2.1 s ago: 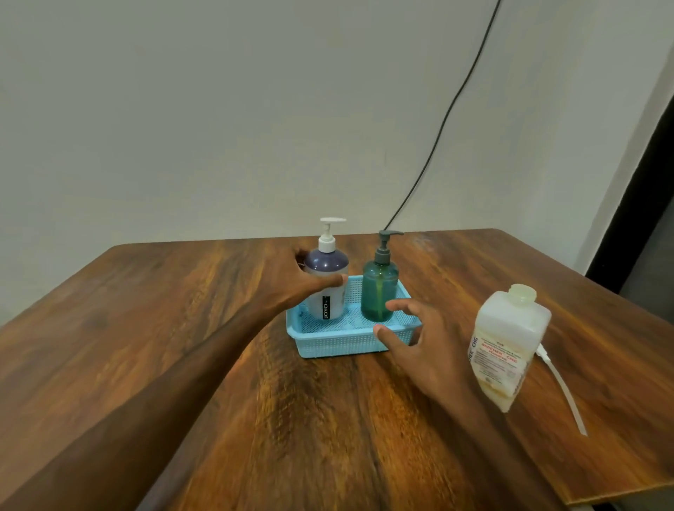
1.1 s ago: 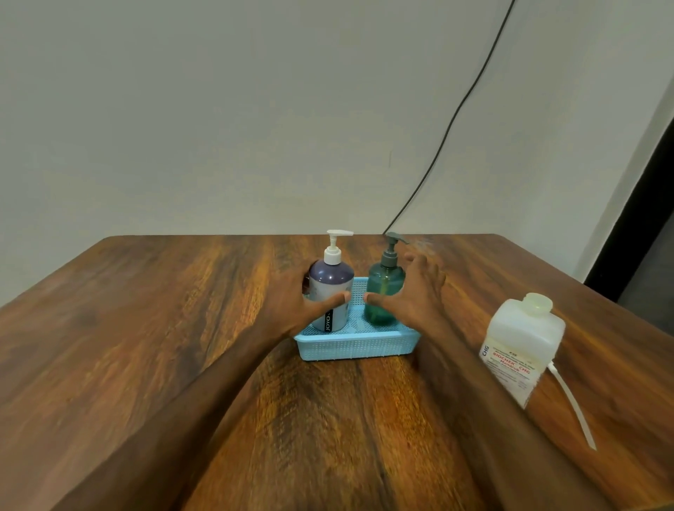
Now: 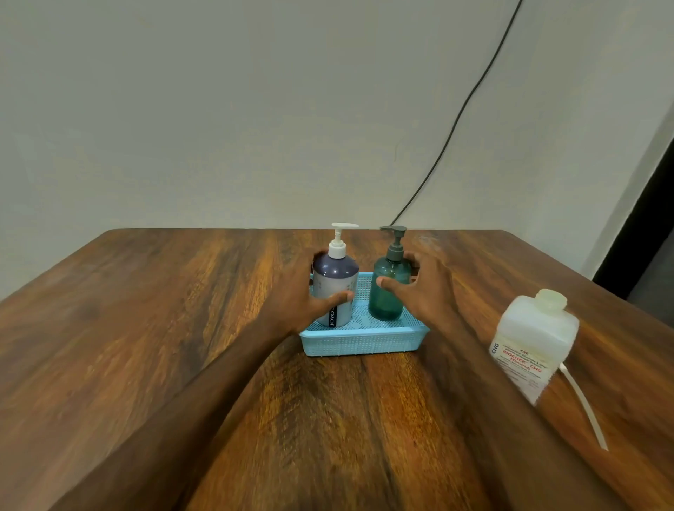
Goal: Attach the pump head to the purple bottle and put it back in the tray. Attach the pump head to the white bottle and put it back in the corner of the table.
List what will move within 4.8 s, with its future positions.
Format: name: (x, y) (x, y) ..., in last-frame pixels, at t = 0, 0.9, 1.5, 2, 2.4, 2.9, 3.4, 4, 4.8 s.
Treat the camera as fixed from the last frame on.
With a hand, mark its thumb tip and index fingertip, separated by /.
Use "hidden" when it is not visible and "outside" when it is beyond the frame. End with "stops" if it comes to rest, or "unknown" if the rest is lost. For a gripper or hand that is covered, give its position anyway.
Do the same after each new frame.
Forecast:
white pump head with tube: (563, 369) (563, 369) (563, 369) (563, 369) (555, 361) (583, 278) outside (588, 257) (589, 273)
left hand: (351, 293)/(327, 249) (352, 290)/(318, 246) (577, 360)/(507, 293) (561, 358)/(531, 293) (540, 345)/(523, 286) (544, 353)/(521, 292) (548, 351)/(521, 294) (556, 354)/(527, 296) (583, 311)/(538, 255)
right hand: (379, 280)/(398, 255) (376, 279)/(416, 254) (621, 216)/(627, 208) (544, 327)/(556, 333) (528, 345)/(540, 339) (563, 266)/(556, 258) outside (553, 264)/(558, 243) (518, 312)/(538, 286)

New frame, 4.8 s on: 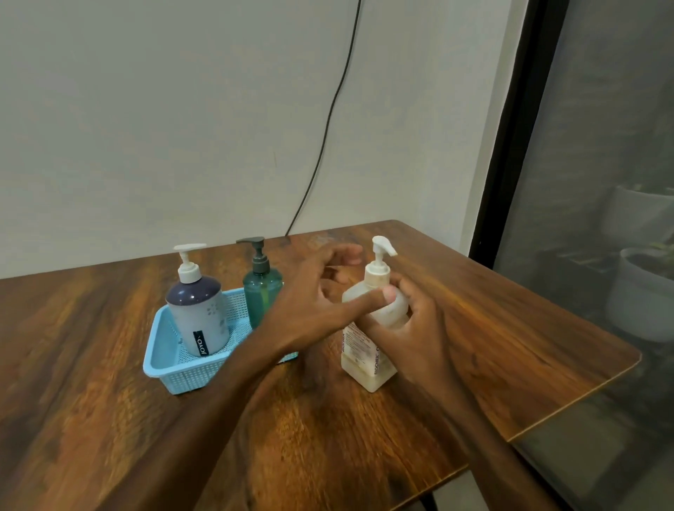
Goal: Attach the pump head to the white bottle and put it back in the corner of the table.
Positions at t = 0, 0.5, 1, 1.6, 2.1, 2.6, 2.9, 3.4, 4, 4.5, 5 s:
white rectangular bottle: (373, 333) (371, 332) (372, 332) (374, 332) (375, 332) (376, 332) (376, 332) (375, 332) (404, 326) (405, 319) (405, 319)
white pump head with tube: (378, 263) (377, 261) (376, 260) (379, 263) (378, 265) (380, 263) (380, 263) (379, 262) (411, 260) stops
left hand: (390, 297)/(365, 249) (380, 280)/(377, 243) (401, 275)/(370, 243) (401, 283)/(379, 250) (378, 291)/(387, 261) (383, 288)/(370, 250) (401, 280)/(373, 262) (394, 278)/(391, 276) (418, 284)/(402, 257) (334, 333)/(329, 305) (197, 378)/(179, 349)
right hand: (353, 306)/(375, 277) (352, 307)/(374, 273) (356, 310)/(376, 276) (358, 314)/(374, 279) (360, 316)/(378, 275) (362, 318)/(382, 274) (365, 321)/(380, 284) (364, 320)/(382, 278) (398, 341)/(408, 301) (431, 323)/(466, 287) (270, 362)/(278, 330)

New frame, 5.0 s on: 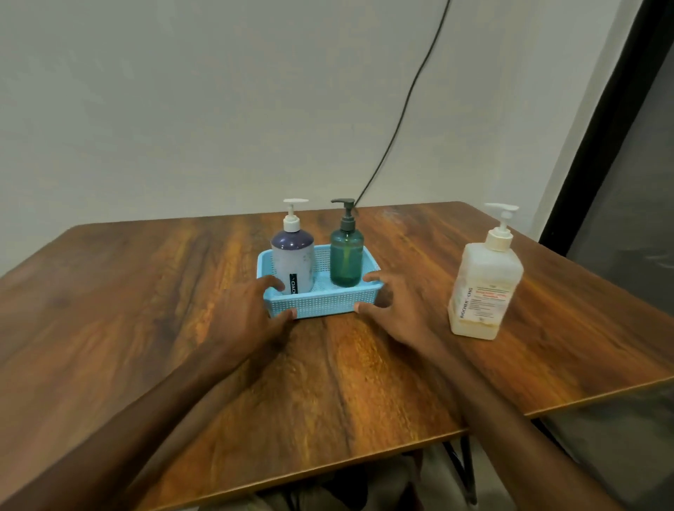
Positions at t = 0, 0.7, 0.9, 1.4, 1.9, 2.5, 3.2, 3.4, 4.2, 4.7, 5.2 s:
purple pump bottle: (294, 257) (296, 217) stops
green pump bottle: (347, 254) (337, 216) stops
blue plastic tray: (319, 287) (317, 244) (316, 238) stops
white rectangular bottle: (484, 289) (484, 289) (484, 289) (484, 289) (484, 289) (484, 289) (475, 269) (472, 253) (467, 200) (460, 196) (461, 196)
white pump head with tube: (501, 229) (501, 229) (501, 229) (501, 229) (501, 229) (501, 229) (488, 214) (483, 201) (472, 165) stops
left hand: (296, 310)/(281, 286) (294, 256)/(284, 248) (294, 252)/(284, 242) (304, 256)/(285, 222) (407, 264)/(403, 256) (426, 314)/(424, 293) (422, 290)/(414, 271) (425, 280)/(413, 265) (439, 245)/(414, 227) (441, 241)/(418, 223) (442, 241)/(417, 221)
right hand: (356, 306)/(362, 282) (342, 251)/(346, 247) (340, 244)/(345, 240) (351, 254)/(366, 222) (450, 259)/(467, 257) (454, 306)/(506, 283) (446, 287)/(486, 260) (451, 269)/(486, 244) (453, 215)/(478, 200) (448, 208)/(471, 196) (445, 215)/(469, 201)

